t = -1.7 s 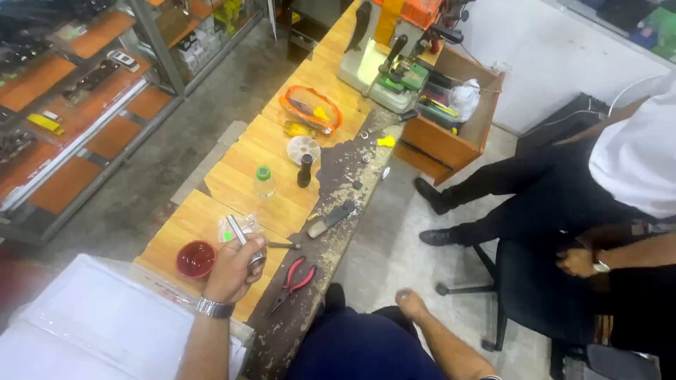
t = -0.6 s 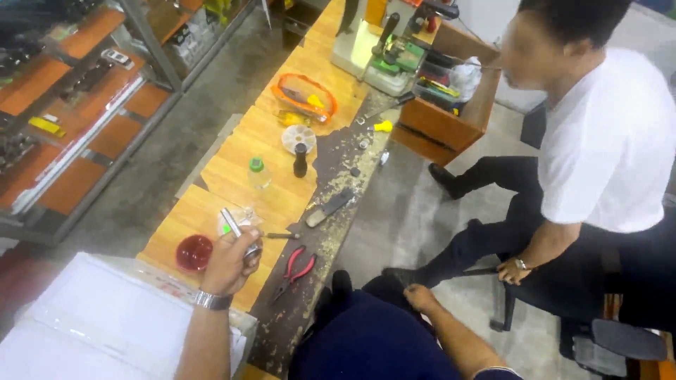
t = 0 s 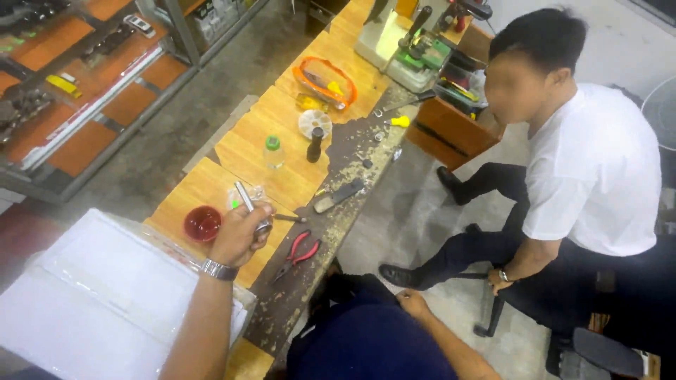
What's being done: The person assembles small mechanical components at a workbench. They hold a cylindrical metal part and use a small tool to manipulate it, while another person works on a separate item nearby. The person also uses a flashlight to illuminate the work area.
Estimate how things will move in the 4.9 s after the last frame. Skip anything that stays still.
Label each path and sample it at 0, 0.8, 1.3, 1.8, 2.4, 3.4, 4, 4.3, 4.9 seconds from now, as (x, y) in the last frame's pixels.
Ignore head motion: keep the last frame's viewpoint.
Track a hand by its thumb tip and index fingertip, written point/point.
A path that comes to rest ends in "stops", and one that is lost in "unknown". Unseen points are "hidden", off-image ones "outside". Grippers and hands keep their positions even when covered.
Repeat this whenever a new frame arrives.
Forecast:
left hand: (272, 209)/(270, 220) (271, 205)/(270, 216) (266, 206)/(258, 220) (266, 205)/(262, 218) (264, 199)/(263, 209) stops
right hand: (399, 296)/(395, 300) (400, 322)/(401, 319) (401, 336)/(408, 346) (383, 324)/(390, 326) (383, 297)/(387, 304) (381, 296)/(384, 300) (384, 305)/(387, 310) (387, 311)/(390, 314) (389, 313)/(392, 316)

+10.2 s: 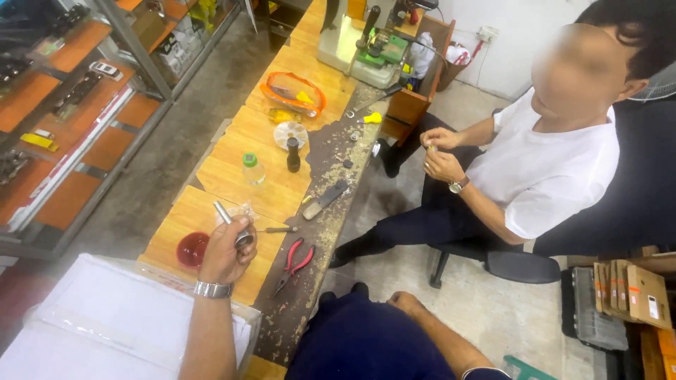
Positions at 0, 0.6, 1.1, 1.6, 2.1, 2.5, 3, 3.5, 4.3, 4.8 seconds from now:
right hand: (387, 301)/(389, 307) (390, 304)/(391, 308) (384, 267)/(384, 266) (260, 226)/(258, 219) (245, 231)/(250, 225) (242, 231)/(248, 225) (241, 232)/(248, 225) (240, 232)/(249, 227) (250, 227)/(253, 227) (254, 230)/(253, 225)

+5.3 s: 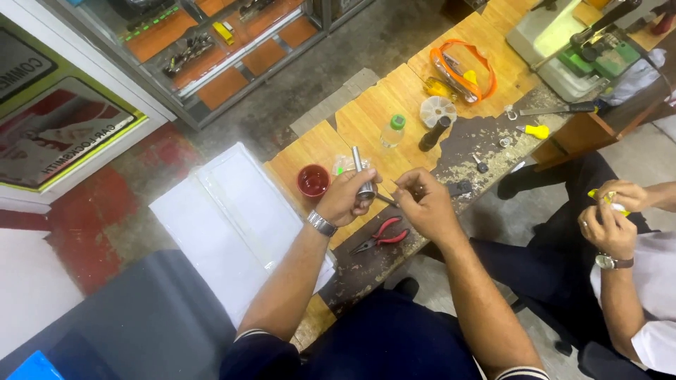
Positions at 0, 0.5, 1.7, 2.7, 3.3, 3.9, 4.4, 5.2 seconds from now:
thin metal pick tool: (397, 188) (386, 196) (385, 202) (393, 200) (376, 197) stops
right hand: (399, 193)/(397, 183) (395, 208)/(388, 197) (399, 218)/(389, 199) (400, 213)/(400, 196) (390, 213)/(382, 198) stops

